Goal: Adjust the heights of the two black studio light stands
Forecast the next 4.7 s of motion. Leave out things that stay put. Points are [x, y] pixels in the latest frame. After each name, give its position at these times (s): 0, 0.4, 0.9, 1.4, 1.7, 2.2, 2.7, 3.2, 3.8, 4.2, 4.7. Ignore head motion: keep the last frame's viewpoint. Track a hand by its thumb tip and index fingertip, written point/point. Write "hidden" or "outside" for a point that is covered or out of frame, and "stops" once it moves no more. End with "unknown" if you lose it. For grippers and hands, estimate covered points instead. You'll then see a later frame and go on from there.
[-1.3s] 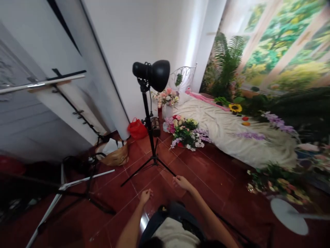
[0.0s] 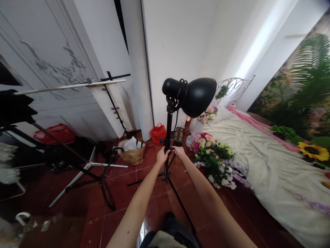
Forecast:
black light stand with dome lamp: [169, 127] [169, 127] [169, 127] [169, 127] [169, 126] [169, 126] [169, 126] [169, 126] [169, 126] [169, 126] [171, 106]

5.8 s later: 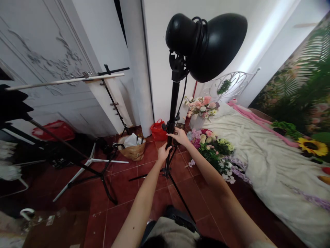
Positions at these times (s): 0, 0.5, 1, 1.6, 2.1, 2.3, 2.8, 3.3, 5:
right hand: [168, 135]/[168, 130] [172, 139]/[171, 132] [177, 148]/[174, 143] [180, 144]/[180, 144] unknown

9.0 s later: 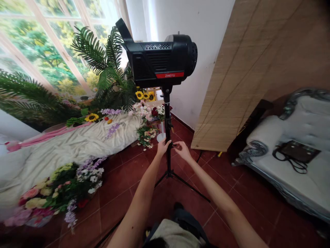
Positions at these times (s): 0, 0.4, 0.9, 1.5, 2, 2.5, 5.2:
black light stand with red-labelled LED light: [168, 117] [167, 114] [167, 112] [167, 105] [167, 108] [167, 118] [168, 125]
right hand: [174, 148]/[175, 146] [164, 129]/[169, 120] [163, 128]/[167, 122] [162, 123]/[166, 116] [162, 126]/[167, 119] [163, 133]/[167, 127] [175, 142]/[175, 149]

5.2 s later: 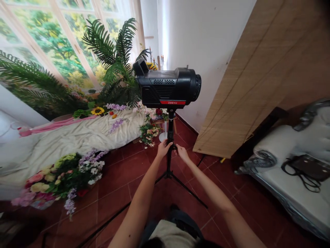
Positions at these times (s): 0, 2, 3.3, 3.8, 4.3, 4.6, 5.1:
right hand: [177, 144]/[176, 151] outside outside outside outside outside outside

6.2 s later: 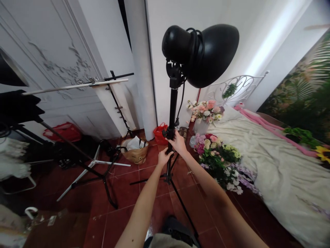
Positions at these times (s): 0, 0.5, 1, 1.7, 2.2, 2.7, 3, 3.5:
black light stand with dome lamp: [173, 111] [173, 106] [173, 102] [173, 118] [172, 127] stops

